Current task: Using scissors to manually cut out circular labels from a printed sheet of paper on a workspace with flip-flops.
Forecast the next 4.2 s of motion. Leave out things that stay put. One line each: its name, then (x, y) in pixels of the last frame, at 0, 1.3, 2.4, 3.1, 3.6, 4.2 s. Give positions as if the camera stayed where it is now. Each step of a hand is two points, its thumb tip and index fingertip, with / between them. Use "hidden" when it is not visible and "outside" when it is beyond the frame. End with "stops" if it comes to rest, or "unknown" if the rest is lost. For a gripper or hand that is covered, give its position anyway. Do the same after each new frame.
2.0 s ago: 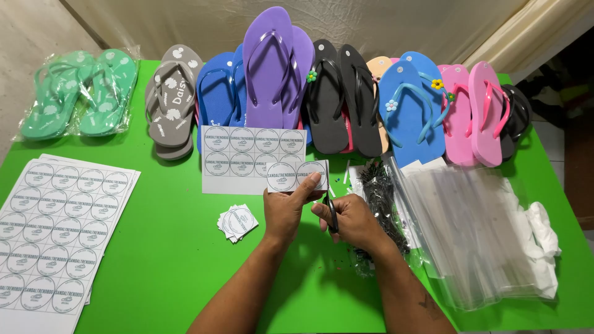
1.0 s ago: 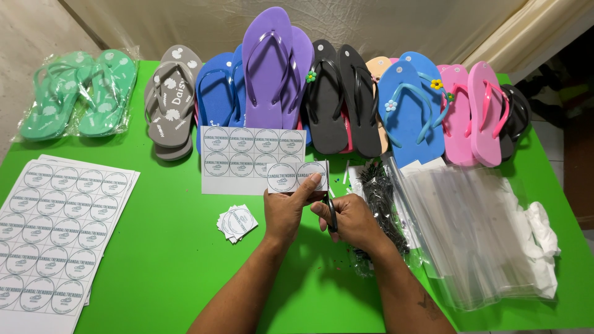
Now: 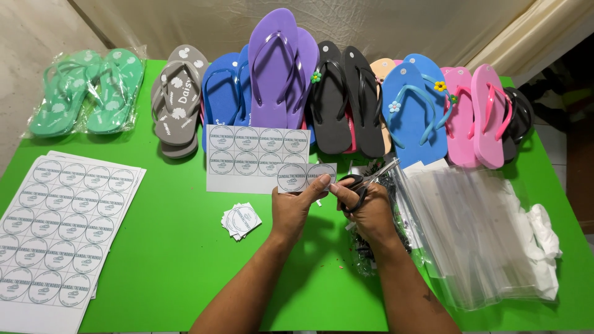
black-handled scissors: (362, 184) (332, 208) (330, 208) stops
small printed label strip: (306, 177) (294, 149) (326, 169) (324, 169) stops
left hand: (329, 179)/(320, 174) (285, 157)/(284, 166) (316, 175)/(312, 181) stops
right hand: (333, 184)/(335, 187) (314, 214)/(322, 231) (309, 208)/(330, 235) (310, 207)/(329, 235) (309, 208)/(335, 236) (310, 210)/(325, 238)

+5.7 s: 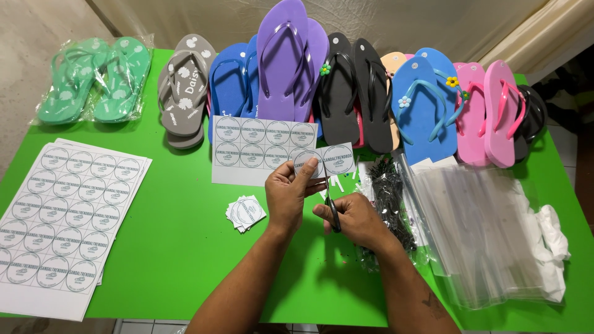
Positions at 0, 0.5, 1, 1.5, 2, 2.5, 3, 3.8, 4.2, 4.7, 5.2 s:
small printed label strip: (324, 161) (327, 164) (326, 163) (326, 164) (327, 168) (327, 168) (326, 169) (328, 172) (328, 172) (330, 173) (313, 174)
left hand: (315, 161)/(312, 169) (317, 163)/(314, 170) (316, 163)/(313, 170) (315, 163)/(312, 170) (316, 163)/(313, 170) (316, 164)/(314, 171) (315, 164)/(313, 169) (321, 165)/(317, 170) (320, 165)/(318, 170) (323, 166)/(320, 171) (332, 168)/(322, 161)

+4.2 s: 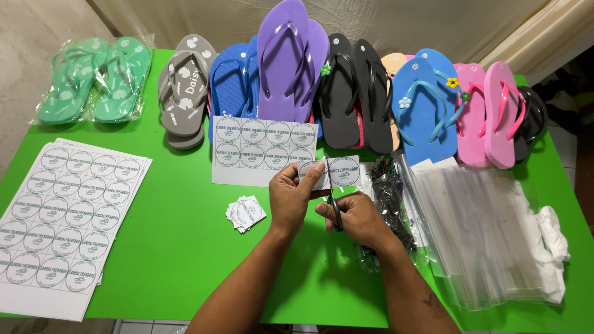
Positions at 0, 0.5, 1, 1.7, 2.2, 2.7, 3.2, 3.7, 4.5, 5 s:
black-handled scissors: (333, 199) (335, 199) (331, 199) (328, 201) (335, 208) (382, 177) (351, 183) (352, 182) (364, 181) (354, 185)
small printed label strip: (329, 173) (330, 174) (314, 175) (309, 176) (283, 165) (314, 182) (310, 186) (316, 181) (302, 174) (244, 210)
single square printed label: hidden hidden (342, 172) (339, 175) (308, 155) (350, 166) hidden hidden hidden hidden
left hand: (321, 166)/(318, 170) (324, 166)/(320, 172) (332, 169)/(322, 162) (330, 173)/(316, 160) (301, 156)/(287, 149) (308, 159)/(315, 162) (314, 170)/(310, 159) (322, 174)/(318, 161) (302, 166)/(299, 154) (246, 206)/(236, 198)
right hand: (317, 206)/(329, 233) (317, 205)/(329, 231) (315, 206)/(328, 231) (311, 206)/(327, 231) (318, 220)/(330, 234) (356, 173)/(376, 170) (326, 186)/(347, 181) (329, 183)/(351, 178) (335, 178)/(355, 175) (329, 183)/(351, 179)

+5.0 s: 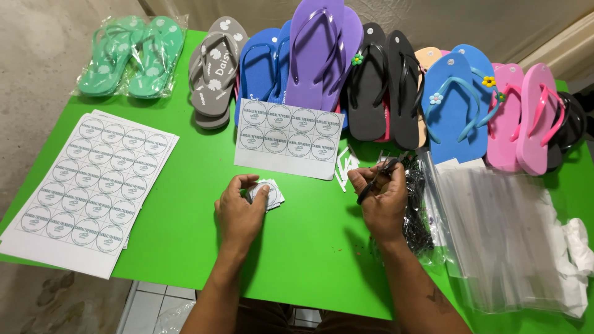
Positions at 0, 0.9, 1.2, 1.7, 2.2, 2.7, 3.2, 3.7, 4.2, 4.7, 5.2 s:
black-handled scissors: (375, 177) (375, 178) (376, 178) (324, 209) (331, 197) (328, 207) (340, 197) (346, 193) (367, 184) (392, 178) (403, 169)
paper sheet with eight round labels: (288, 139) (288, 139) (288, 139) (288, 139) (288, 139) (288, 139) (288, 139) (288, 139) (293, 140) (336, 130) (333, 178)
small stack of square labels: (267, 197) (269, 196) (273, 197) (285, 195) (299, 212) (305, 198) (214, 174) stops
left hand: (266, 190)/(256, 180) (272, 211)/(260, 193) (267, 206)/(267, 197) (286, 201)/(283, 192) (310, 209)/(304, 204) (304, 211)/(300, 196) (215, 181)/(204, 168) (217, 151)/(201, 140) (259, 140)/(252, 139) (282, 120)/(280, 122) (275, 133)/(301, 150)
right hand: (350, 173)/(372, 171) (352, 172)/(372, 171) (349, 172)/(369, 169) (301, 224)/(310, 196) (301, 204)/(325, 187) (304, 210)/(318, 197) (316, 197)/(332, 187) (321, 191)/(338, 182) (342, 176)/(361, 171) (353, 175)/(384, 161) (369, 179)/(393, 166)

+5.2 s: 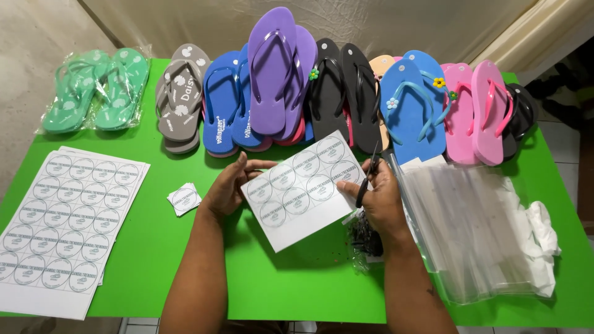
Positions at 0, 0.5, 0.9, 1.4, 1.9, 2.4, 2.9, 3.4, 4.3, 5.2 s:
black-handled scissors: (369, 174) (379, 174) (356, 178) (364, 174) (368, 173) (375, 174) (363, 171) (350, 181) (357, 172) (326, 199)
paper sheet with eight round labels: (303, 190) (285, 143) (279, 149) (299, 157) (297, 167) (265, 105) (325, 155) (286, 142) (298, 141) (269, 118)
left hand: (243, 152)/(273, 165) (275, 155)/(271, 150) (287, 160)/(280, 155) (295, 165)/(287, 155) (253, 144)/(261, 148) (262, 152)/(258, 155) (286, 155)/(306, 171) (273, 153)/(272, 151) (290, 164)/(290, 171) (287, 157)/(282, 161)
right hand: (338, 187)/(360, 172) (357, 167)/(368, 161) (330, 178)/(358, 166) (340, 174)/(363, 167) (343, 183)/(361, 168) (353, 164)/(366, 163) (329, 177)/(354, 170) (324, 186)/(345, 172) (336, 172)/(358, 168) (313, 197)/(314, 221)

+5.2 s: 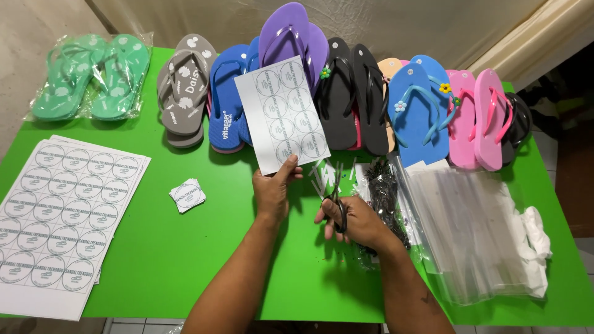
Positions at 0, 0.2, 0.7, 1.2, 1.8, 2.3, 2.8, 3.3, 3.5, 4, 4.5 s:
paper sheet with eight round labels: (282, 115) (292, 118) (303, 126) (304, 124) (313, 130) (316, 132) (316, 131) (314, 130) stops
left hand: (296, 155)/(290, 159) (307, 159)/(301, 161) (318, 166)/(307, 164) (321, 161)/(308, 159) (327, 173)/(314, 167) (327, 174)/(315, 167) (325, 174)/(314, 168) (324, 173)/(312, 168) stops
right hand: (323, 197)/(321, 221) (322, 202)/(324, 233) (312, 203)/(317, 227) (315, 198)/(314, 220) (317, 199)/(318, 224) (317, 198)/(320, 226) (318, 196)/(320, 227) (316, 197)/(320, 229) stops

